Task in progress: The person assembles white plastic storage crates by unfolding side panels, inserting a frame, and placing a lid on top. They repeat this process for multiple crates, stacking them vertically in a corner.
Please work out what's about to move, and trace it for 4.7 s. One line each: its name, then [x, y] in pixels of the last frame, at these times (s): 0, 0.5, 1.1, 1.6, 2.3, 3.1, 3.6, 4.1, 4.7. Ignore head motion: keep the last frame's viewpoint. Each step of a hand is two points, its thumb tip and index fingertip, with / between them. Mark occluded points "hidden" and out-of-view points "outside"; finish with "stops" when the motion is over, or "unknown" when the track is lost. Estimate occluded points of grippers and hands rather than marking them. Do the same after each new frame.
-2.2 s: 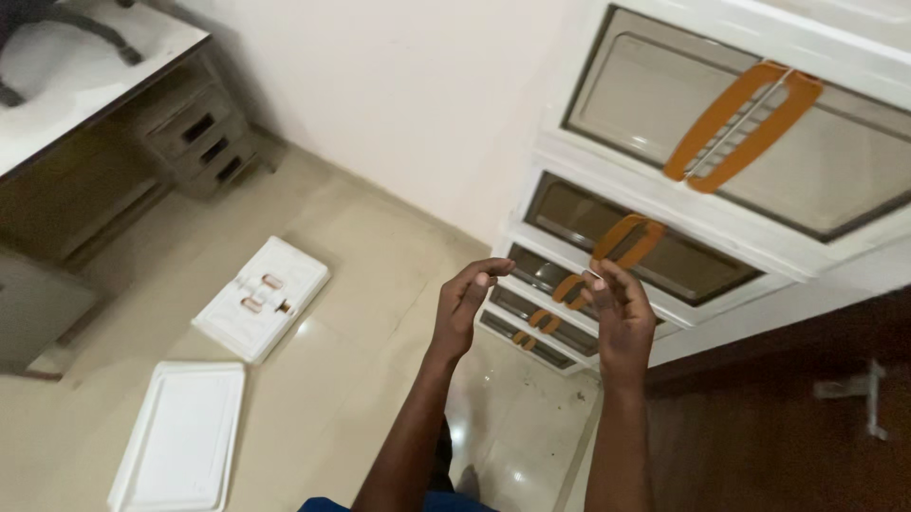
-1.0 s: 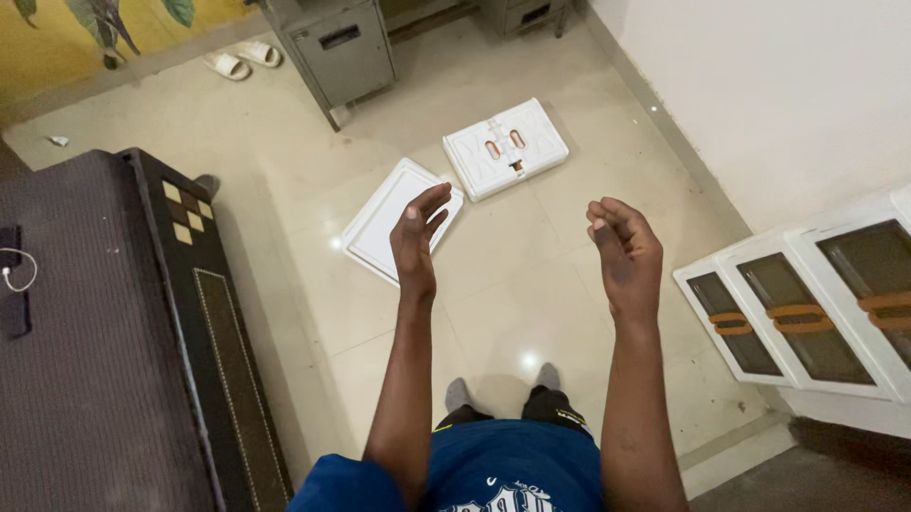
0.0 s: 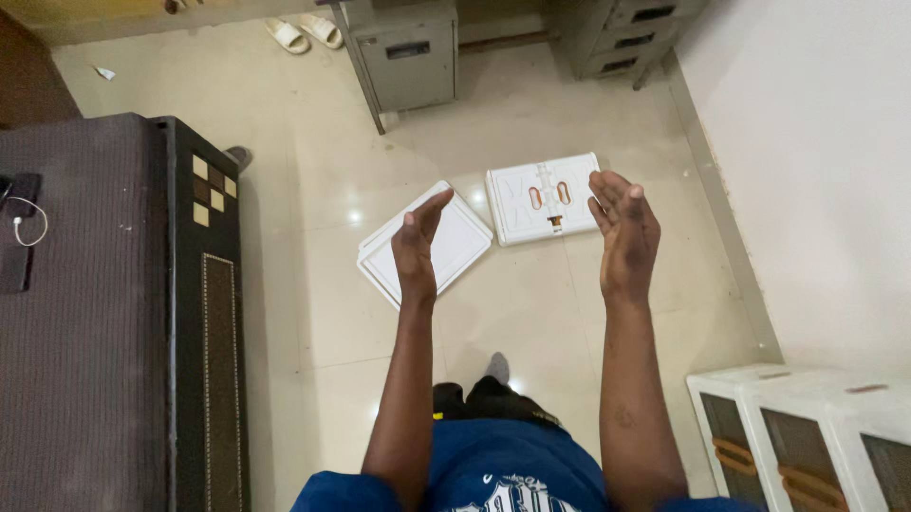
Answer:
white rectangular plastic frame: [426, 247] [426, 247] [426, 247] [426, 247] [438, 251] [515, 224] [523, 235] stops
left hand: [407, 213]/[444, 193] [432, 234]/[444, 217] [449, 251]/[456, 243] [443, 266]/[447, 258] [446, 262]/[453, 254] [446, 262]/[454, 257] [446, 268]/[449, 262] [442, 276]/[445, 272] [427, 270]/[418, 272]
right hand: [638, 191]/[609, 175] [560, 229]/[543, 220] [500, 238]/[496, 236] [480, 262]/[485, 267] [468, 262]/[468, 264] [528, 244]/[527, 241] [476, 260]/[475, 259] [461, 258]/[463, 261] [439, 252]/[438, 252]

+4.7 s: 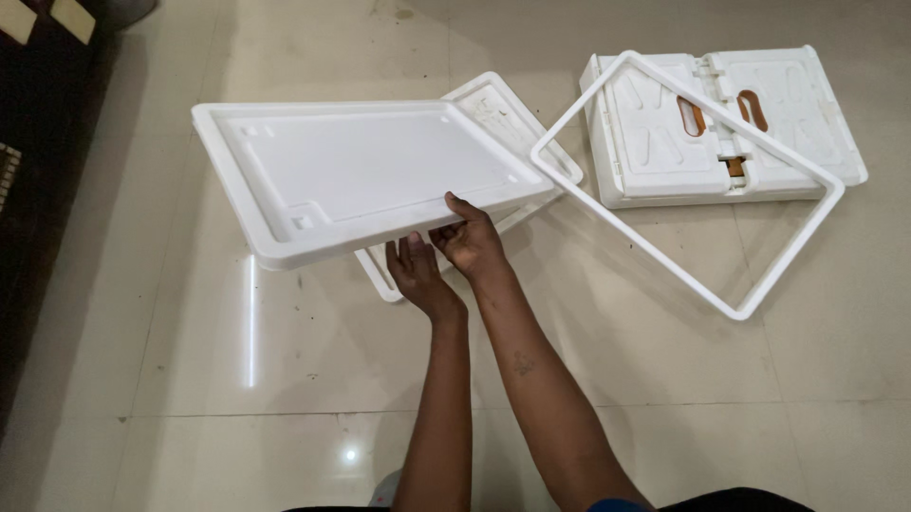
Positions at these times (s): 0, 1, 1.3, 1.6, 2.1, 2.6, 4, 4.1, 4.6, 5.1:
clean white plastic lid: [373, 171] [546, 67] outside hidden hidden hidden hidden hidden hidden hidden
left hand: [414, 237]/[393, 236] [489, 178]/[472, 163] [586, 96]/[561, 79] outside unknown
right hand: [452, 196]/[447, 199] [593, 185]/[597, 166] [811, 112]/[820, 89] unknown

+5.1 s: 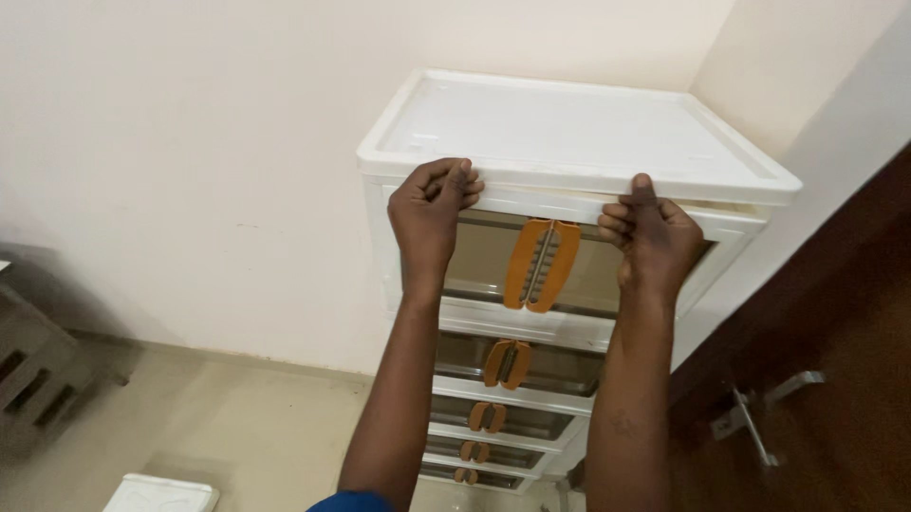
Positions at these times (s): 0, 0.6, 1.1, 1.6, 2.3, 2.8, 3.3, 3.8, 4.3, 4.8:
clean white plastic lid: [564, 129] [555, 129] [553, 135] [551, 139] [546, 143] [623, 201] stops
left hand: [466, 166]/[468, 165] [564, 182]/[566, 160] [562, 197]/[558, 171] [370, 152]/[344, 137] [354, 153]/[355, 139] [415, 274]/[381, 244] [417, 297]/[375, 274] [411, 309]/[375, 277] [418, 316]/[373, 299] [443, 320]/[421, 326]
right hand: [642, 174]/[627, 200] [716, 201]/[725, 187] [676, 204]/[686, 194] [753, 208]/[748, 208] [750, 208]/[745, 208] [671, 280]/[692, 261] [630, 328]/[680, 304] [643, 331]/[672, 316] [610, 341]/[669, 347] [580, 344]/[586, 345]

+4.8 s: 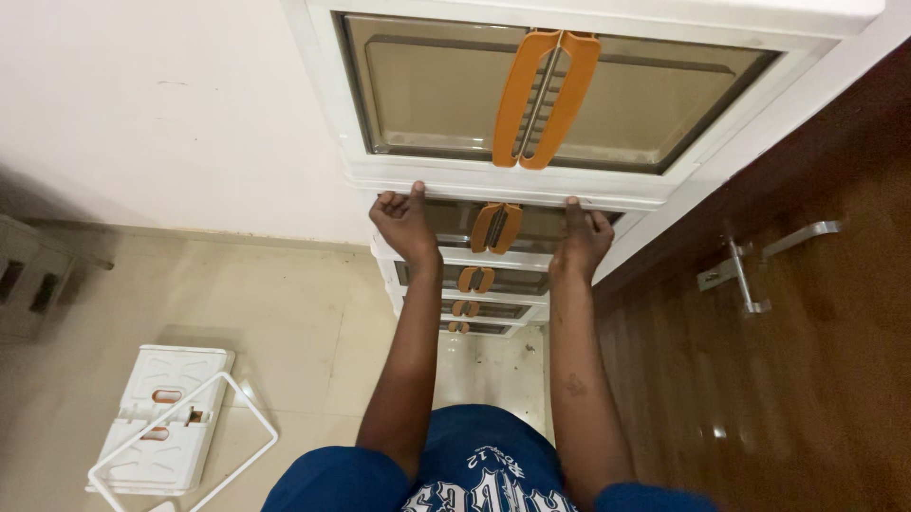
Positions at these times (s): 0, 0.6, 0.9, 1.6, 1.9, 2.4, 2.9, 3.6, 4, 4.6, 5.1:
left hand: [418, 183]/[395, 193] [483, 200]/[480, 206] [482, 197]/[479, 205] [430, 198]/[434, 202] [456, 204]/[459, 203] [433, 209]/[453, 202] [407, 250]/[436, 226] [387, 375]/[379, 335] [287, 422]/[295, 371] outside/[49, 408] outside
right hand: [572, 203]/[579, 203] [532, 204]/[527, 205] [546, 200]/[540, 212] [559, 221]/[561, 220] [526, 222]/[537, 205] [521, 219]/[534, 200] [500, 256]/[508, 229] [450, 358]/[458, 321] [381, 378]/[390, 336] [150, 405]/[180, 362] [100, 380]/[130, 344]

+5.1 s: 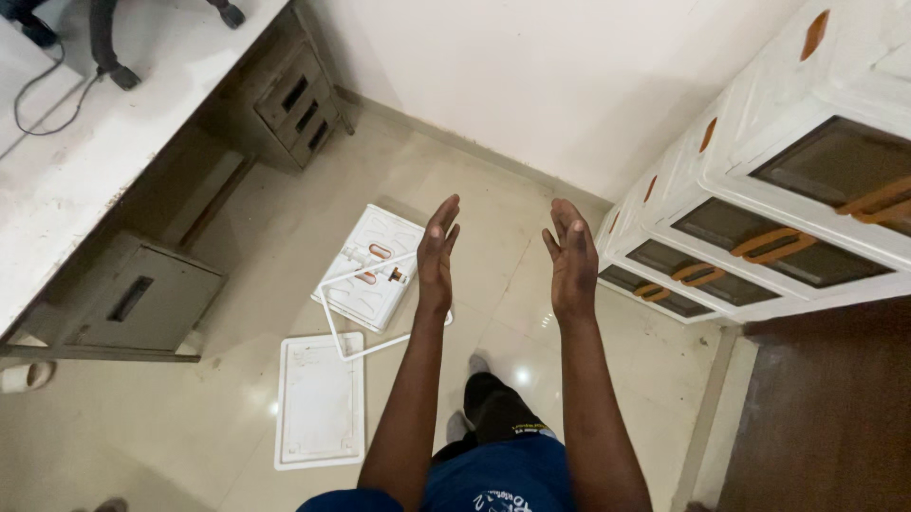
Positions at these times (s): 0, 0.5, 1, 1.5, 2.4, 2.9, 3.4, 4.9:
white rectangular plastic frame: [384, 303] [384, 303] [384, 303] [384, 303] [384, 303] [388, 312] [366, 322] [319, 370]
left hand: [435, 228]/[448, 198] [407, 220]/[414, 199] [400, 240]/[405, 223] [397, 256]/[405, 240] [397, 271]/[404, 254] [392, 270]/[405, 255] [376, 272]/[386, 256] [364, 278]/[368, 260]
right hand: [582, 225]/[565, 202] [528, 205]/[517, 195] [486, 232]/[480, 222] [462, 250]/[460, 241] [445, 266]/[451, 255] [445, 289]/[455, 275] [422, 290]/[421, 286] [395, 272]/[397, 261]

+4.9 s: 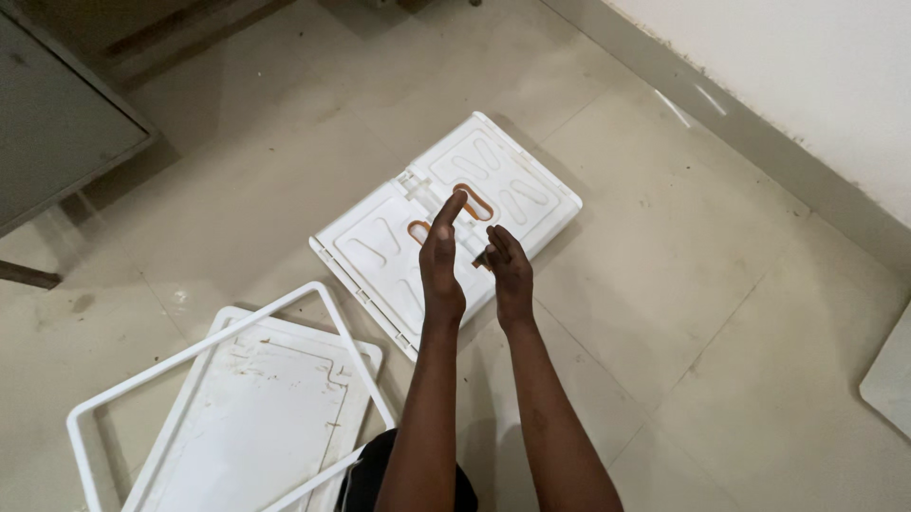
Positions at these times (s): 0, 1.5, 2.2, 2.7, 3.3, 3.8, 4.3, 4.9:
folded white crate with orange handles: [448, 228] [466, 213] [479, 222] [472, 219] [465, 214] stops
left hand: [441, 230]/[459, 196] [483, 304]/[471, 308] [473, 287]/[454, 303] [446, 283]/[450, 292] [446, 282]/[457, 288] [452, 284]/[458, 284] [419, 283]/[434, 270] [382, 283]/[403, 276]
right hand: [490, 249]/[496, 230] [515, 253]/[519, 232] [507, 276]/[515, 261] [516, 264]/[521, 273] [504, 272]/[496, 276] [477, 271]/[476, 270] [456, 241]/[445, 235] [527, 265]/[531, 269]

